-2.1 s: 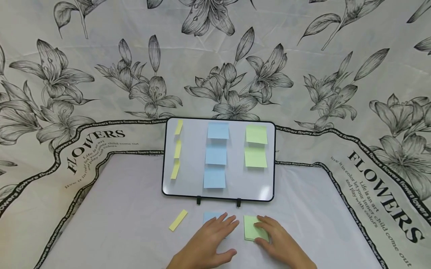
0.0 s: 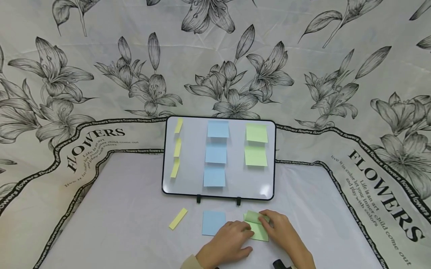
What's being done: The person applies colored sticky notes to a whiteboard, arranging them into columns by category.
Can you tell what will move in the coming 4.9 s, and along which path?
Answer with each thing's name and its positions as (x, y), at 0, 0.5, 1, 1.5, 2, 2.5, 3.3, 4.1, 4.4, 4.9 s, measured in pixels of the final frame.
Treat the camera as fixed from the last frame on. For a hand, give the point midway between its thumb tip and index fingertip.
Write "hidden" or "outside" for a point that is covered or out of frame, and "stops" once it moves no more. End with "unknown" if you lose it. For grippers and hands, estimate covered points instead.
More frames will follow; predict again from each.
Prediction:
green square sticky note: (253, 217) (253, 217) (254, 217) (253, 217) (253, 216) (254, 216) (258, 205) (259, 180) (256, 175) (256, 172)
right hand: (264, 215) (264, 214) (263, 213) (265, 212) (265, 212) (266, 212) (272, 196) (275, 179) (273, 178) (271, 175)

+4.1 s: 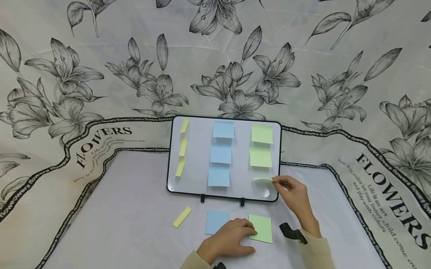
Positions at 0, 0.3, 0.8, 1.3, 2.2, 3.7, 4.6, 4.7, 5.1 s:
green square sticky note: (263, 181) (261, 176) (260, 173) (259, 173) (258, 179) stops
left hand: (263, 241) (263, 241) (262, 241) (262, 241) (261, 241) (260, 243) (264, 204) (265, 199) (266, 186)
right hand: (279, 181) (277, 179) (276, 177) (274, 177) (270, 186) (267, 196) stops

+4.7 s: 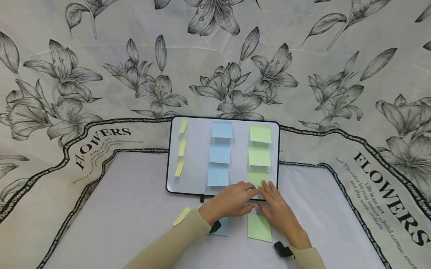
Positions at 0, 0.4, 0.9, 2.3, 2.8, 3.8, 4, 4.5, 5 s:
left hand: (264, 198) (265, 185) (264, 181) (265, 185) (273, 186) (257, 183) (255, 183) (255, 182) (264, 188)

